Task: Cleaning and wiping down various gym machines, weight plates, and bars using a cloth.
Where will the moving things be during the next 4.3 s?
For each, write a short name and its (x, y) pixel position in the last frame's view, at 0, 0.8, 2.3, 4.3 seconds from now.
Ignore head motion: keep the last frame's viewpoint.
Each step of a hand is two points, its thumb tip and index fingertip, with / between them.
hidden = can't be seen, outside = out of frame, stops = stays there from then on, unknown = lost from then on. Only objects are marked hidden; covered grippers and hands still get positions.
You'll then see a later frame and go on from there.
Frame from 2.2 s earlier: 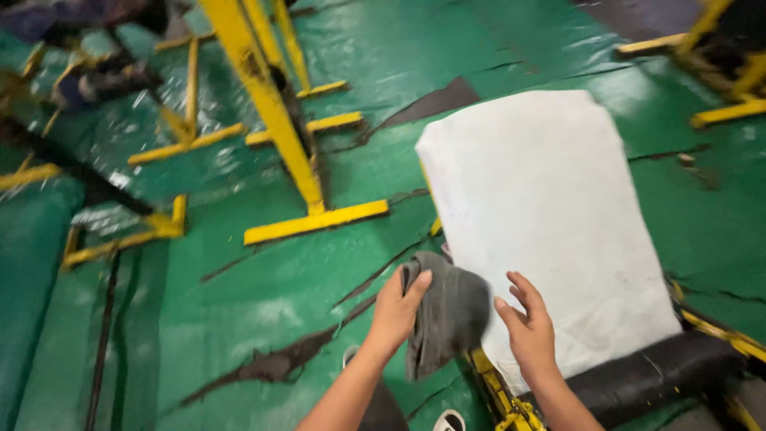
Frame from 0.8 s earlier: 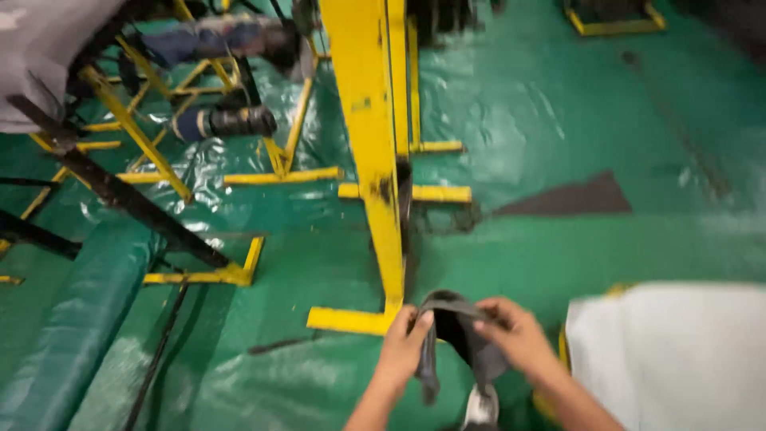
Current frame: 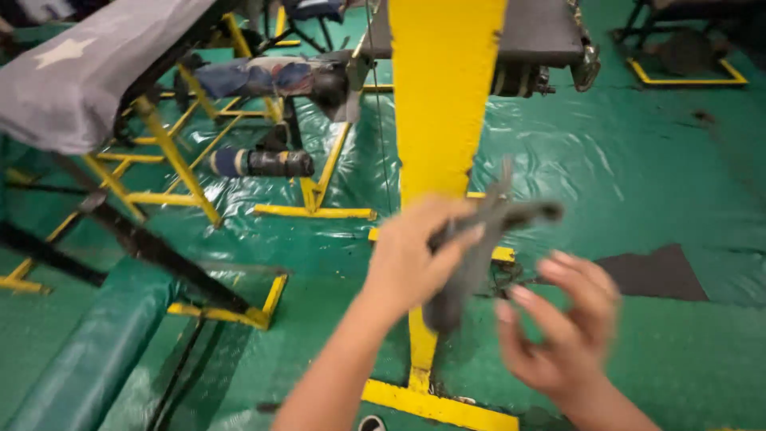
gray cleaning cloth: (473, 245) (471, 12) outside outside
left hand: (474, 234)/(467, 209) (380, 3)/outside outside outside
right hand: (513, 291)/(531, 283) (403, 110)/(421, 32) outside outside

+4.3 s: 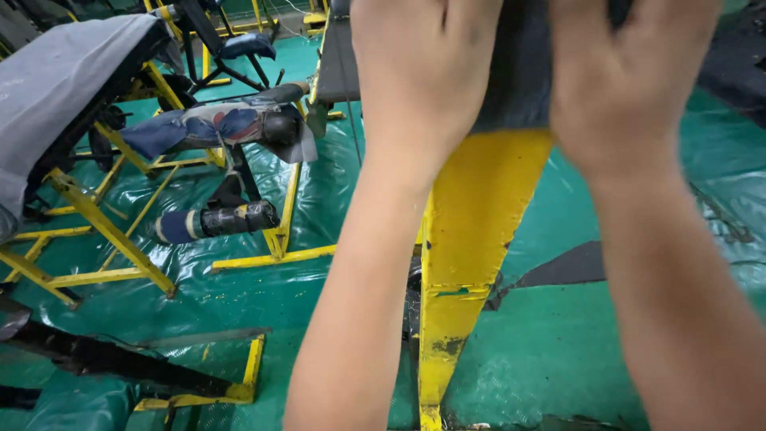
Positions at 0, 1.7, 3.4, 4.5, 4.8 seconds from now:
gray cleaning cloth: (521, 60) outside hidden (517, 394) outside
left hand: outside/(475, 7) outside unknown
right hand: (574, 28)/(576, 2) outside unknown

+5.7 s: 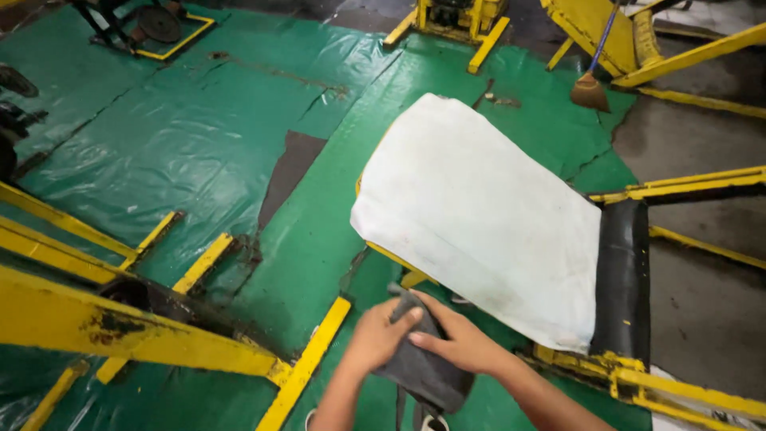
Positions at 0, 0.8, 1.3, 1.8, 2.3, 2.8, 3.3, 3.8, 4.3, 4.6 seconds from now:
gray cleaning cloth: (425, 357) (430, 305) (319, 266) (282, 199) (300, 104) (297, 46) (347, 7) outside outside outside
left hand: (415, 313)/(412, 308) (422, 327)/(408, 320) (287, 269)/(292, 256) (253, 189)/(257, 184) (277, 105)/(272, 95) (282, 40)/(285, 32) (336, 3)/outside outside outside outside
right hand: (417, 335)/(418, 288) (466, 343)/(462, 310) (374, 256)/(367, 260) (312, 196)/(315, 190) (315, 95)/(325, 95) (313, 41)/(319, 38) (354, 10)/(367, 2) outside outside outside

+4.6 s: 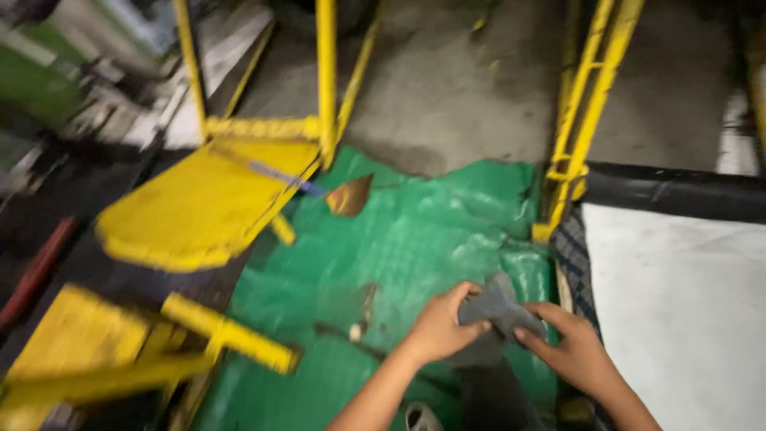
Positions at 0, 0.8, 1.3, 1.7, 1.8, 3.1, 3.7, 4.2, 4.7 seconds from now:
gray cleaning cloth: (497, 315) (529, 14) outside outside outside outside outside outside outside
left hand: (487, 325)/(483, 288) (518, 8)/(502, 5) outside outside outside outside outside outside outside
right hand: (518, 336)/(521, 303) (547, 11)/outside outside outside outside outside outside outside outside

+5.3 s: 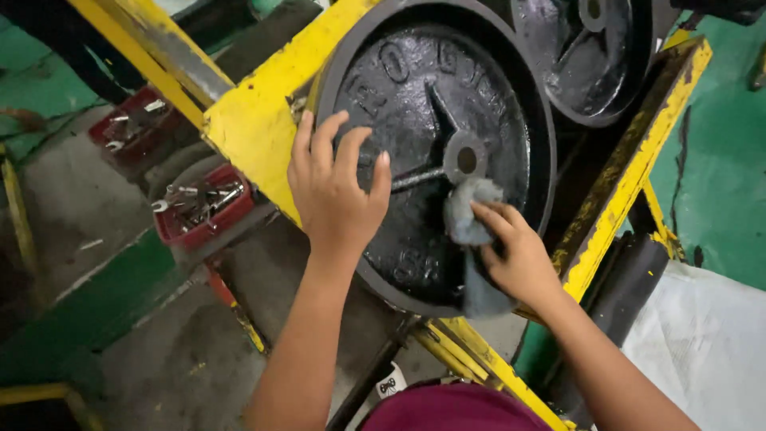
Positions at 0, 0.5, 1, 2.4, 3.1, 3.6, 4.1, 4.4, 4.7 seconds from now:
gray cleaning cloth: (476, 233) (445, 252) (476, 165) (462, 52) (459, 286) (445, 297) (456, 226) (430, 212) (522, 238)
left hand: (380, 155)/(364, 134) (379, 156)/(366, 133) (447, 106)/(442, 66) (441, 50)/(426, 15) (437, 65)/(425, 58) (394, 200)/(380, 172) (395, 199)/(380, 169) (392, 204)/(382, 180) (435, 202)/(426, 176)
right hand: (487, 242)/(480, 199) (460, 252)/(455, 205) (412, 154)/(409, 109) (446, 78)/(458, 37) (476, 306)/(444, 268) (414, 287)/(421, 275) (471, 260)/(449, 211) (443, 246)/(421, 198) (511, 238)/(508, 202)

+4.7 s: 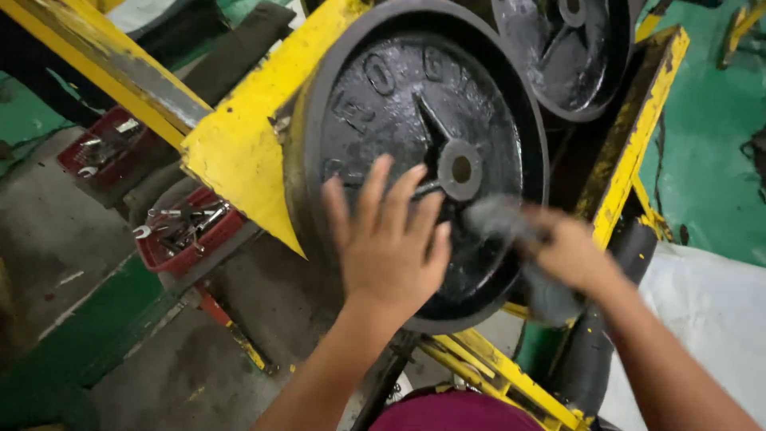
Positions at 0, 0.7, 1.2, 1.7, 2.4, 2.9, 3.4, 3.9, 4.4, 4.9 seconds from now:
gray cleaning cloth: (524, 245) (521, 192) (538, 162) (510, 186) (455, 168) (462, 154) (298, 187) (288, 70) outside (308, 122)
left hand: (439, 223)/(428, 198) (470, 213)/(463, 158) (469, 208)/(457, 146) (455, 183)/(454, 124) (456, 151)/(425, 109) (476, 165)/(460, 116) (345, 249)/(318, 207) (347, 132)/(293, 66) (376, 107)/(318, 31) (358, 165)/(286, 117)
right hand: (513, 246)/(507, 210) (519, 197)/(530, 190) (519, 170)/(517, 160) (495, 194)/(498, 163) (481, 187)/(460, 146) (417, 184)/(403, 154) (320, 253)/(301, 217) (303, 104)/(295, 70) (350, 28)/outside (314, 186)/(289, 143)

